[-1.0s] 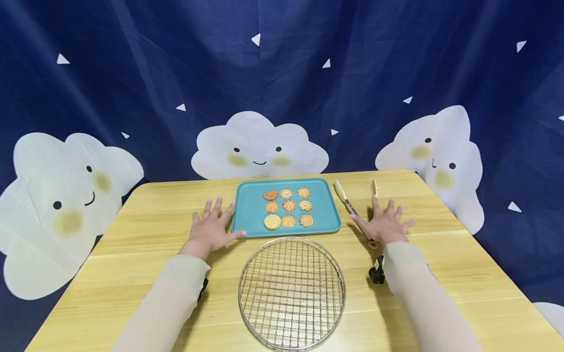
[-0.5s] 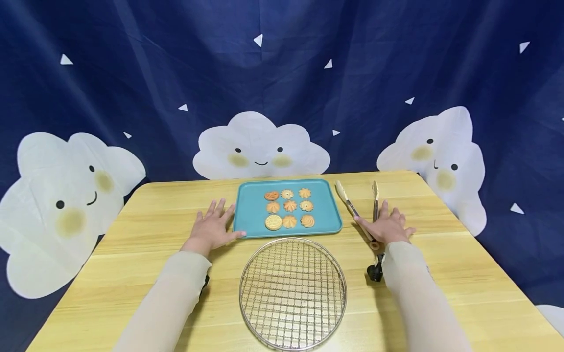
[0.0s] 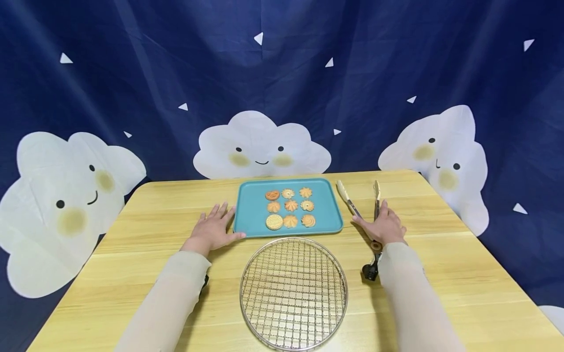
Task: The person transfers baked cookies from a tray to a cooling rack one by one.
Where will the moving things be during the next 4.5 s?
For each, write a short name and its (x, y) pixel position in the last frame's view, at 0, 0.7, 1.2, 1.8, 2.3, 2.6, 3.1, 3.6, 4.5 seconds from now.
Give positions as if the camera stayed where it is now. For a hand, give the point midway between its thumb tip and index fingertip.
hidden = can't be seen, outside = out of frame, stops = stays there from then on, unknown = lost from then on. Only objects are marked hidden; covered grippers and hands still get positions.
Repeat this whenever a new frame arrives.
metal tongs with cream tips: (365, 208) (365, 208) (365, 208) (366, 206) (366, 206) (366, 204) (365, 201) (360, 200) (348, 210)
right hand: (370, 209) (368, 210) (366, 209) (371, 209) (373, 209) (371, 207) (368, 201) (362, 199) (349, 210)

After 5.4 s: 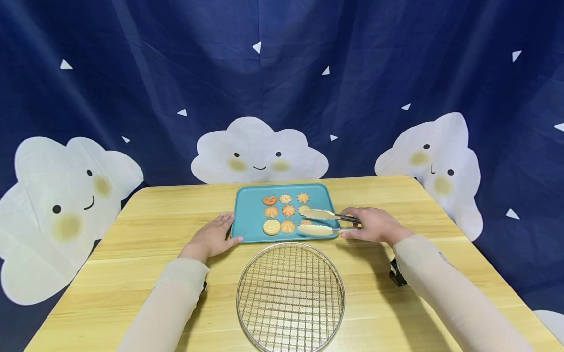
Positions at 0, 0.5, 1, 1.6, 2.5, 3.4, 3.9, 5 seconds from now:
metal tongs with cream tips: (337, 223) (336, 224) (337, 224) (337, 225) (323, 252) (321, 278) (324, 292) (323, 284)
golden swirl cookie: (306, 224) (306, 225) (306, 223) (302, 223) (286, 258) (281, 292) (287, 313) (291, 323)
right hand: (341, 224) (339, 226) (340, 226) (340, 228) (327, 254) (325, 279) (328, 292) (329, 282)

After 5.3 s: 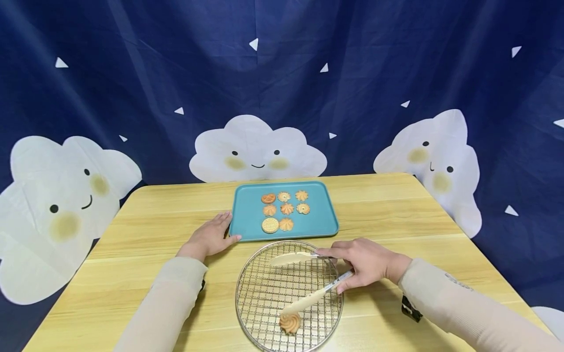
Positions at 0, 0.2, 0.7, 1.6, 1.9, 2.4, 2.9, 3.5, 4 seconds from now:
metal tongs with cream tips: (320, 273) (318, 262) (316, 245) (319, 224) (323, 221) (327, 220) stops
right hand: (324, 271) (323, 263) (317, 247) (324, 225) (328, 223) (329, 220) stops

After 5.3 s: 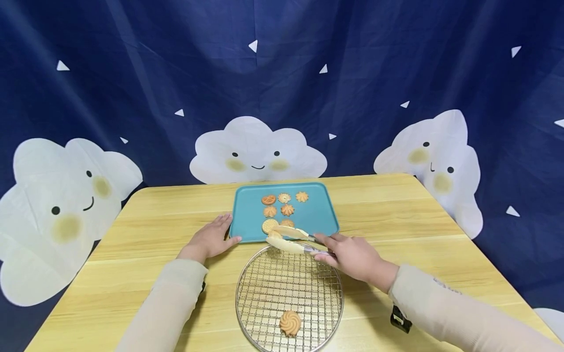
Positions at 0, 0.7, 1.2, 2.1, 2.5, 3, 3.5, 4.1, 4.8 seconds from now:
metal tongs with cream tips: (308, 243) (302, 267) (302, 285) (302, 295) (302, 285) (301, 271) (300, 254) (309, 237) (315, 228)
pale cookie with dark specks: (275, 236) (263, 268) (263, 294) (266, 312) stops
right hand: (315, 247) (308, 270) (308, 284) (307, 292) (307, 284) (305, 271) (307, 254) (315, 239) (321, 230)

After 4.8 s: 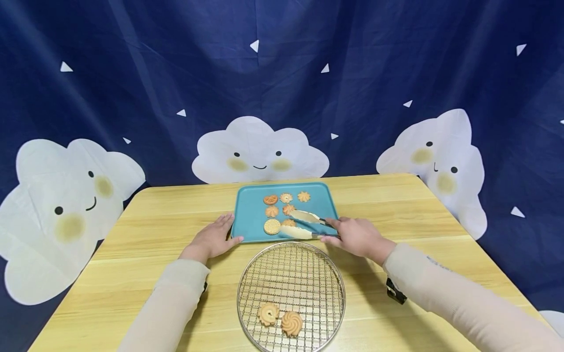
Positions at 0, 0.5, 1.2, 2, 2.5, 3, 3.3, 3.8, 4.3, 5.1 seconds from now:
metal tongs with cream tips: (317, 228) (319, 227) (320, 226) (325, 223) (332, 229) (334, 243) (338, 255) (345, 270) (352, 277) (359, 286)
golden flower-shaped cookie: (289, 224) (289, 224) (290, 224) (292, 218) (293, 224) (291, 244) (295, 259) (303, 282) (310, 294) (319, 309)
right hand: (323, 230) (323, 228) (323, 227) (331, 226) (340, 233) (342, 247) (348, 256) (356, 268) (363, 274) (367, 283)

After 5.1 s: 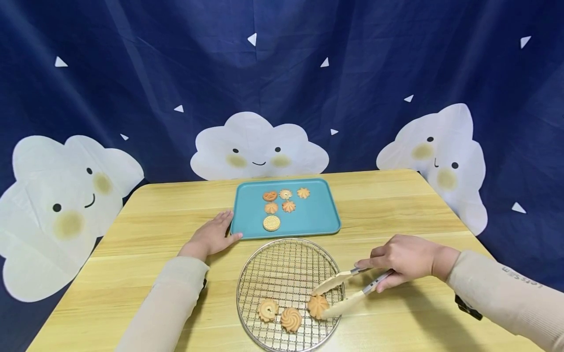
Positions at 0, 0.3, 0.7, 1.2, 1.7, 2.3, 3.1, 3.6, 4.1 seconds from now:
metal tongs with cream tips: (358, 283) (359, 284) (356, 276) (344, 260) (330, 244) (313, 229) (300, 224) stops
right hand: (366, 280) (368, 282) (364, 272) (353, 258) (337, 244) (320, 230) (305, 224) stops

